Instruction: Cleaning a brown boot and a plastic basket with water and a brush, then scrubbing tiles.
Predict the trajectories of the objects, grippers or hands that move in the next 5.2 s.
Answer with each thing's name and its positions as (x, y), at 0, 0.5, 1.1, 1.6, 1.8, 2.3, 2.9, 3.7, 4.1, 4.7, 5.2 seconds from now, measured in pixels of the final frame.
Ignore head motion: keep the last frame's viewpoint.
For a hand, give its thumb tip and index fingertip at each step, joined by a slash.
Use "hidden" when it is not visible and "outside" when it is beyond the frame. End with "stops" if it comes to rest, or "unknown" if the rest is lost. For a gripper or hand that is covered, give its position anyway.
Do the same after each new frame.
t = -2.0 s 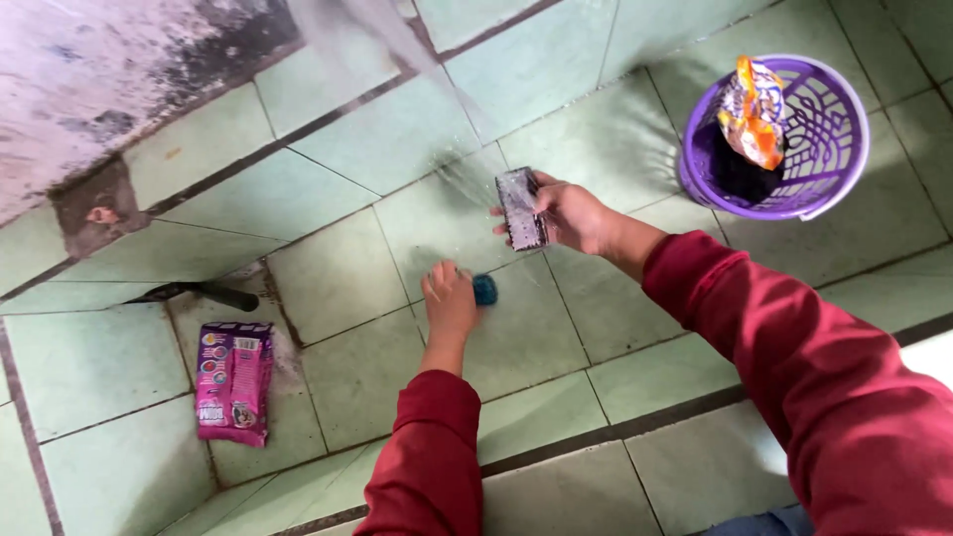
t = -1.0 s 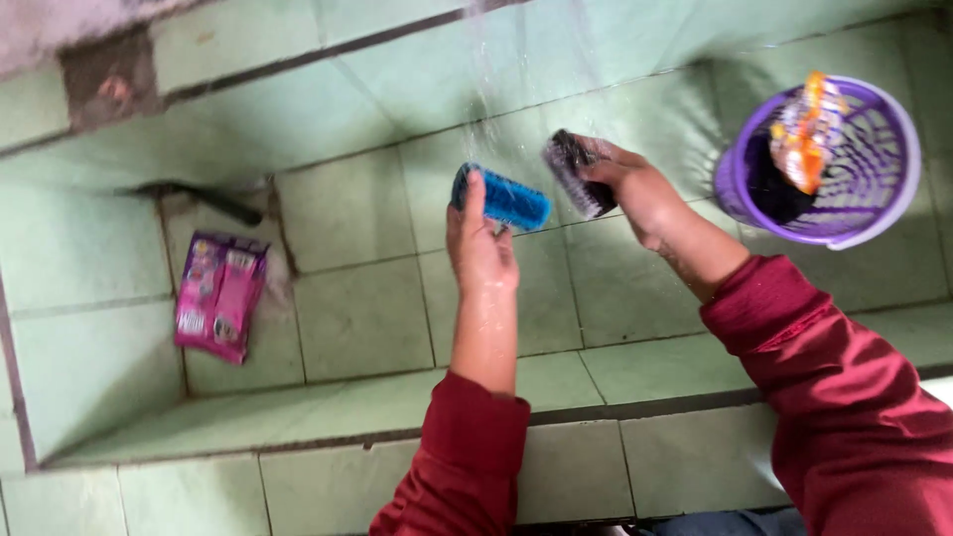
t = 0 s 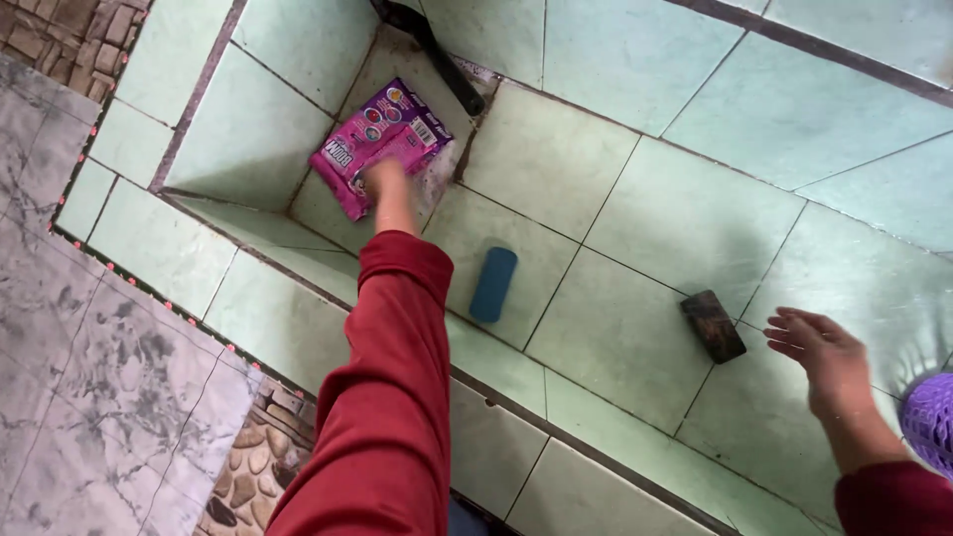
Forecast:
dark brown scrub brush: (713, 326) (713, 326) (713, 326) (713, 326) (713, 326) (713, 326) (713, 326) (713, 326) (763, 329) (601, 246) (542, 254)
blue scrub brush: (493, 284) (493, 284) (493, 284) (493, 284) (493, 284) (493, 284) (493, 284) (493, 284) (493, 284) (519, 294) (381, 185)
pink detergent packet: (381, 149) (357, 111) (803, 176) (943, 175) outside (918, 178) (784, 172) outside outside stops
left hand: (422, 159)/(414, 171) (349, 111)/(345, 106) (628, 207)/(628, 199) (763, 222)/(758, 190) (833, 256)/(794, 204) (804, 189)/(812, 197) (687, 147)/(685, 140) (644, 225)/(639, 221) (538, 284)/(541, 254) (529, 289)/(535, 287) (376, 215)/(368, 194)
right hand: (793, 317)/(783, 311) (915, 318)/(872, 307) (899, 267)/(887, 227) outside outside outside (830, 222)/(814, 203) outside (745, 361)/(756, 316) (627, 289)/(628, 256) (628, 306)/(628, 261)

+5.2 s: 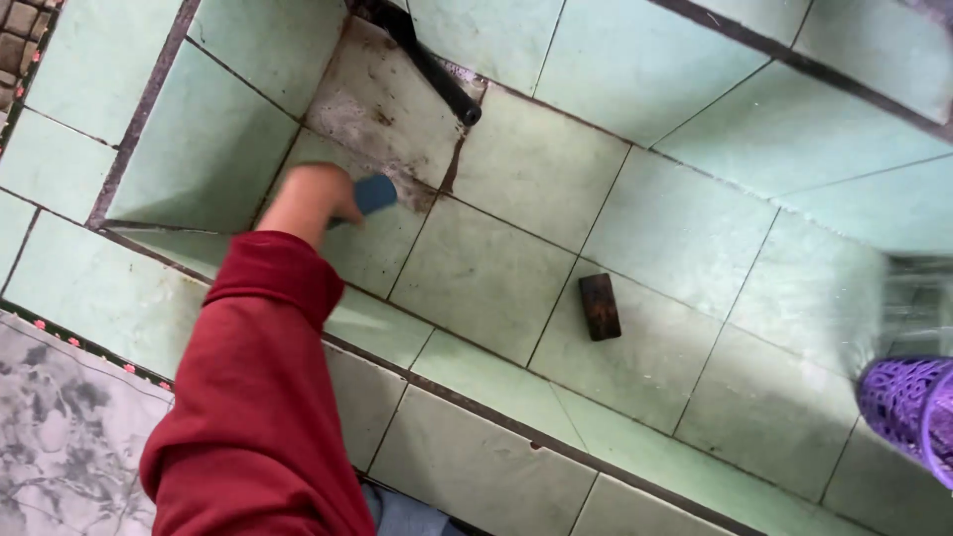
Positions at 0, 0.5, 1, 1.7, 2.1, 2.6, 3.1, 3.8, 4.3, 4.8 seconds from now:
dark brown scrub brush: (600, 307) (600, 307) (583, 320) (443, 161) (456, 128) (397, 127) hidden hidden (462, 312) (409, 235)
blue scrub brush: (362, 199) (359, 217) (331, 260) (264, 162) (252, 153) (252, 157) (113, 13) outside outside outside
left hand: (353, 232)/(339, 205) (345, 238)/(338, 214) (338, 276)/(337, 246) (332, 272)/(336, 228) (334, 265)/(335, 222) (344, 261)/(339, 219) (317, 178)/(297, 152) (232, 142)/(277, 154) (217, 134)/(266, 145) (226, 141)/(273, 158)
right hand: (638, 339)/(640, 295) (672, 329)/(696, 280) (579, 336)/(593, 282) (473, 197)/(478, 194) (477, 164)/(471, 161) (441, 137)/(449, 128) (421, 129)/(433, 124) (365, 233)/(359, 219) (535, 327)/(496, 335) (359, 243)/(356, 232)

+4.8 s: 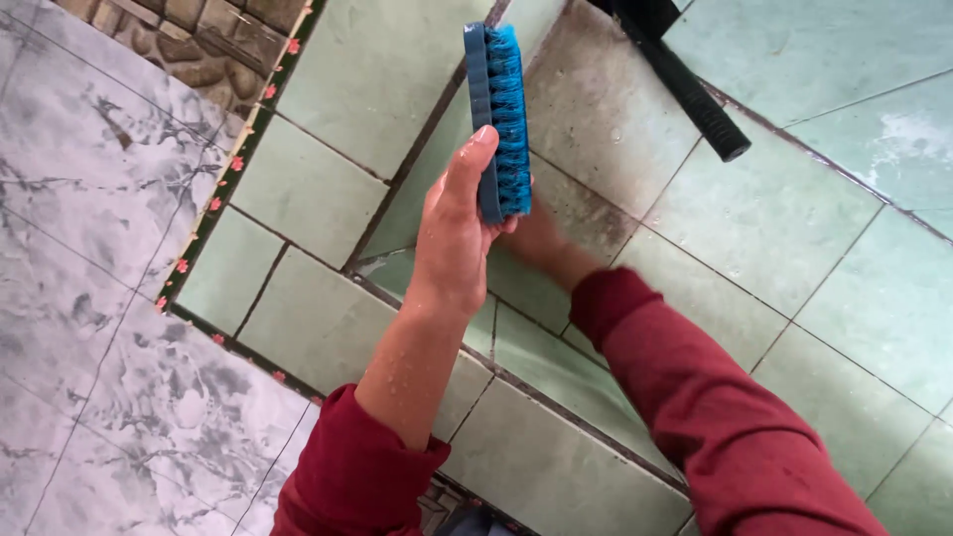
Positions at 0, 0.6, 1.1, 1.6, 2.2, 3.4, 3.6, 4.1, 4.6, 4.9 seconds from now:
dark brown scrub brush: (617, 261) (569, 120) (546, 130) (546, 130) (546, 130) (531, 81) (534, 116) (540, 193) (620, 97) (578, 256)
blue scrub brush: (497, 124) (499, 122) (497, 115) (498, 121) (488, 114) (494, 80) (490, 75) (494, 93) (500, 95) (503, 93)
black claw hammer: (675, 76) (675, 76) (675, 76) (663, 65) (791, 214) (792, 201) stops
left hand: (476, 131)/(508, 154) (481, 130)/(514, 153) (478, 130)/(507, 153) (478, 128)/(503, 162) (467, 129)/(501, 144) (469, 88)/(507, 106) (470, 89)/(507, 110) (472, 101)/(508, 124) (482, 104)/(513, 130) (483, 102)/(513, 129)
right hand: (486, 227)/(482, 211) (567, 149)/(570, 161) (641, 104)/(681, 54) (704, 132)/(724, 108) (817, 260)/(842, 254) (523, 143)/(521, 121) (493, 199)/(484, 179) (552, 222)/(553, 209) (632, 151)/(614, 120) (596, 269)/(578, 249)

